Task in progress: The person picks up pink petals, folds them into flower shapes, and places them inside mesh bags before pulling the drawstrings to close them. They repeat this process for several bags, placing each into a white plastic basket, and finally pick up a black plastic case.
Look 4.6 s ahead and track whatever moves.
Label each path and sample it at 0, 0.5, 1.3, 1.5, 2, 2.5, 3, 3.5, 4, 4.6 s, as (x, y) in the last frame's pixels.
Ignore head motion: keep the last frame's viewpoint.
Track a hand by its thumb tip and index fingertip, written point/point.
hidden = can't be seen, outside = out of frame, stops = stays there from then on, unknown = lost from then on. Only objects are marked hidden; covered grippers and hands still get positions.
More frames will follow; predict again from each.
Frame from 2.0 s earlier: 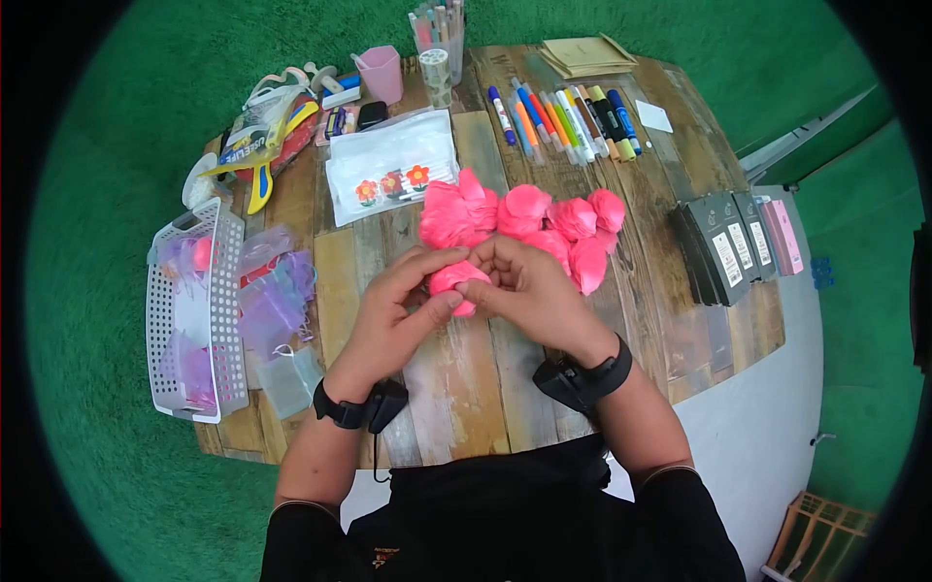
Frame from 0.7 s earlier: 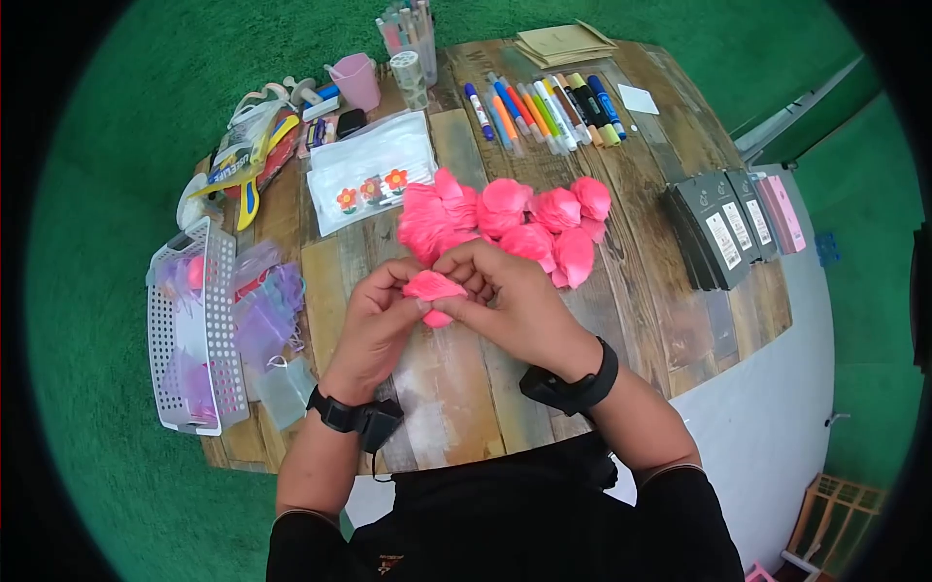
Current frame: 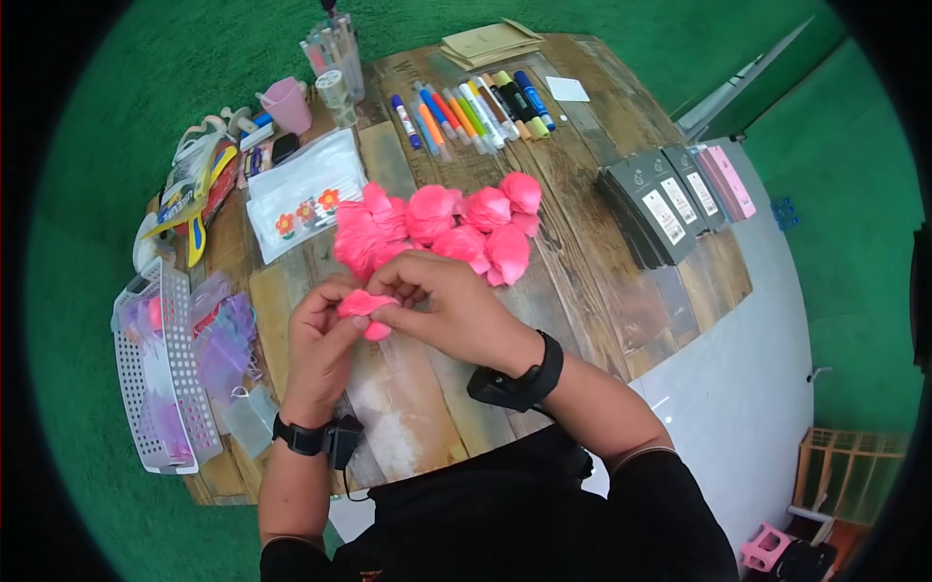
bunch of pink petals: (367, 310) (370, 310) (385, 315) (386, 315) (385, 316) (374, 317) (371, 320) (375, 320) stops
left hand: (364, 317)/(360, 295) (357, 303)/(358, 296) (376, 315)/(375, 305) (375, 313)/(374, 305) (378, 315)/(376, 307) (370, 308)/(372, 304) (372, 312)/(375, 305) (374, 317)/(376, 308) (380, 333)/(379, 310) (383, 323)/(383, 302)
right hand: (378, 314)/(376, 290) (549, 242)/(552, 228) (539, 239)/(537, 226) (539, 240)/(536, 228) (559, 242)/(557, 235) (428, 328)/(407, 319) (406, 324)/(392, 320) (406, 326)/(393, 315) (404, 334)/(393, 318) (407, 333)/(400, 317)

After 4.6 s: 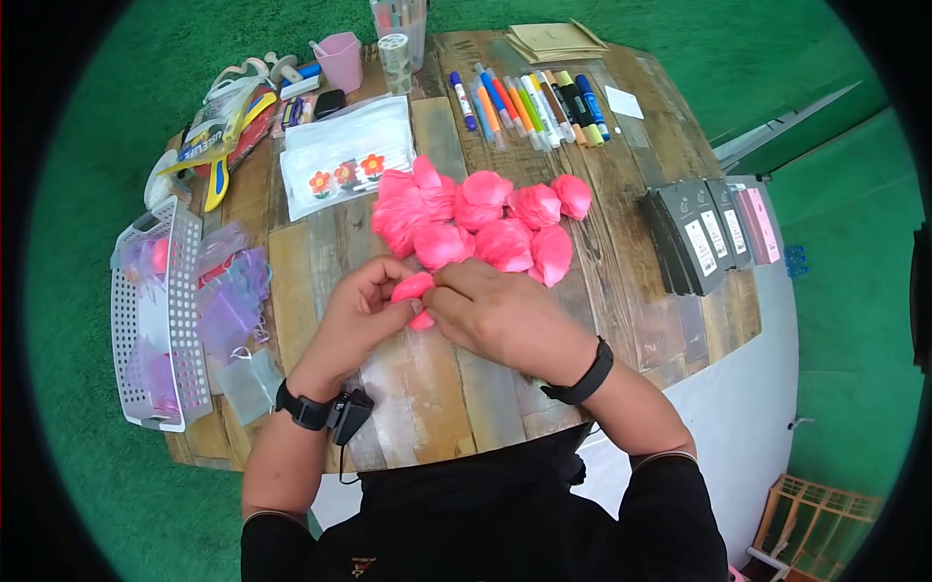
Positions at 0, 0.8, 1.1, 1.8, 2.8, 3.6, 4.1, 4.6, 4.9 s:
bunch of pink petals: (415, 295) (390, 283) (394, 288) (407, 301) (406, 280) (416, 283) (414, 284) (418, 292) (420, 294)
left hand: (419, 305)/(422, 283) (377, 283)/(380, 255) (375, 285)/(379, 272) (396, 302)/(406, 277) (398, 287)/(404, 265) (416, 292)/(416, 250) (407, 293)/(408, 276) stops
right hand: (444, 319)/(440, 302) (412, 320)/(424, 288) (426, 304)/(429, 284) (455, 260)/(458, 254) (416, 299)/(420, 269) (432, 296)/(435, 274) (430, 296)/(430, 273) (586, 249)/(585, 223) (565, 257)/(571, 230)

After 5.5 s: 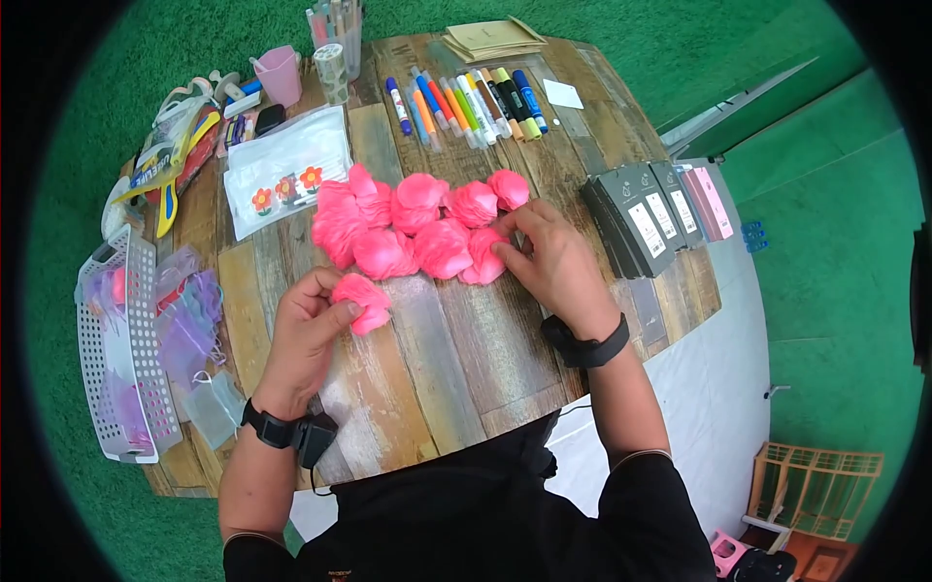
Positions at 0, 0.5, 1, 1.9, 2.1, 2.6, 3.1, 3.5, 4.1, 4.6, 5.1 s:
bunch of pink petals: (363, 303) (364, 302) (365, 303) (428, 344) (417, 341) (427, 355) (411, 340) (414, 343) (393, 326) (396, 301) (392, 282)
small stack of pink petals: (488, 252) (498, 248) (522, 241) (450, 280) (437, 282) (425, 291) (415, 295) (419, 296) (431, 258) (421, 268) (409, 268)
left hand: (356, 303)/(349, 293) (355, 304)/(351, 291) (358, 305)/(350, 293) (420, 351)/(416, 326) (412, 350)/(407, 328) (415, 363)/(411, 335) (402, 348)/(398, 322) (403, 351)/(401, 326) (380, 328)/(380, 307) (378, 308)/(388, 264) (368, 296)/(379, 252)
right hand: (503, 249)/(509, 235) (516, 246)/(523, 244) (535, 230)/(526, 220) (461, 269)/(444, 248) (449, 273)/(436, 252) (434, 284)/(435, 264) (423, 309)/(424, 264) (426, 311)/(430, 282) (439, 272)/(444, 250) (420, 288)/(430, 258) (410, 296)/(411, 271)

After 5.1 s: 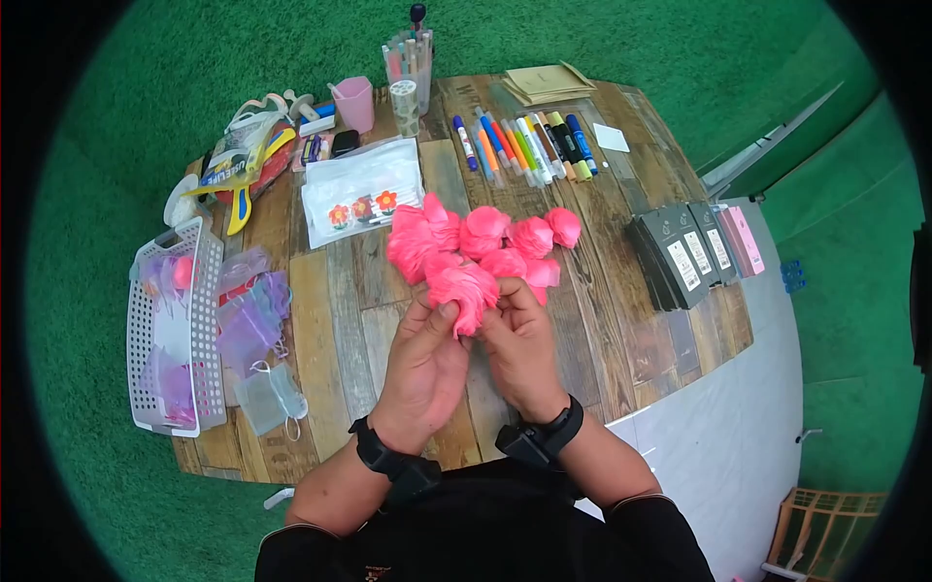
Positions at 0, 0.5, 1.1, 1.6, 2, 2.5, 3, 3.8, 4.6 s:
bunch of pink petals: (463, 295) (457, 294) (450, 314) (453, 320) (449, 326) (436, 329) (456, 340) (411, 299) (423, 308)
left hand: (443, 304)/(453, 270) (441, 299)/(455, 268) (432, 323)/(459, 277) (432, 333)/(459, 279) (432, 337)/(447, 302) (415, 339)/(434, 303) (451, 350)/(439, 320) (408, 310)/(407, 283) (418, 324)/(419, 317)
right hand: (476, 309)/(479, 288) (465, 319)/(469, 295) (466, 336)/(464, 313) (474, 337)/(472, 319) (473, 341)/(471, 322) (481, 349)/(481, 318) (480, 352)/(477, 326) (436, 300)/(423, 289) (436, 300)/(430, 297)

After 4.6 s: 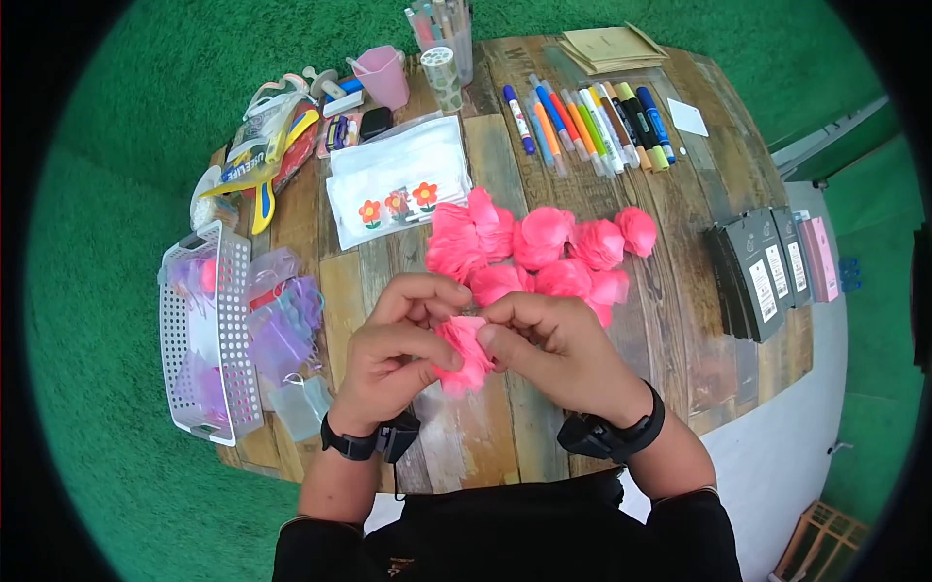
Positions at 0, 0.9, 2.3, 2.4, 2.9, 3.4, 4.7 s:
left hand: (456, 374)/(458, 368) (463, 372)/(469, 369) (465, 377)/(463, 372) (467, 379)/(465, 373) (468, 385)/(463, 382) (454, 386)/(480, 386) (471, 403)/(486, 396)
right hand: (479, 344)/(473, 335) (481, 353)/(476, 334) (479, 361)/(470, 338) (481, 360)/(471, 339) (480, 371)/(476, 349) (480, 364)/(476, 350) (486, 380)/(479, 373)

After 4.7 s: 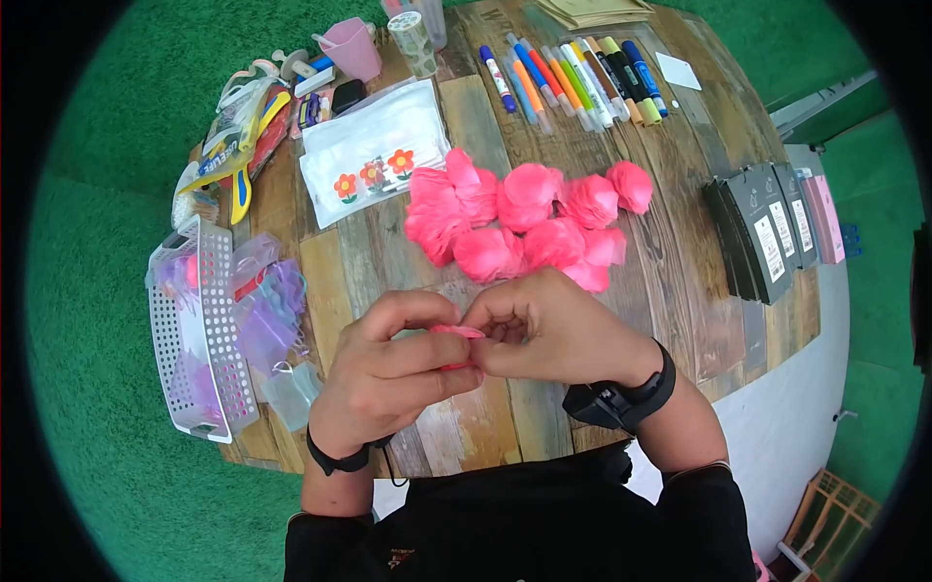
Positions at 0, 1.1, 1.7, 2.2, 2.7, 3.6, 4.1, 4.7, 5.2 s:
bunch of pink petals: (459, 342) (439, 333) (441, 320) (440, 298) (449, 295) (469, 300) (430, 374) (418, 402) (432, 396)
gray-blue mesh drawstring bag: (294, 396) (294, 396) (294, 396) (294, 396) (294, 396) (294, 396) (304, 388) (323, 410) (398, 394)
left hand: (458, 380)/(473, 373) (435, 368)/(424, 352) (431, 348)/(422, 330) (431, 312)/(427, 292) (449, 305)/(440, 258) (381, 395)/(344, 338) (312, 428)/(271, 373) (330, 447)/(291, 391) (412, 423)/(384, 358)
right hand: (473, 355)/(466, 347) (472, 313)/(464, 299) (470, 311)/(465, 294) (450, 329)/(443, 291) (465, 305)/(458, 287) (480, 307)/(469, 280) (443, 377)/(427, 358) (433, 400)/(408, 381) (447, 398)/(422, 375)

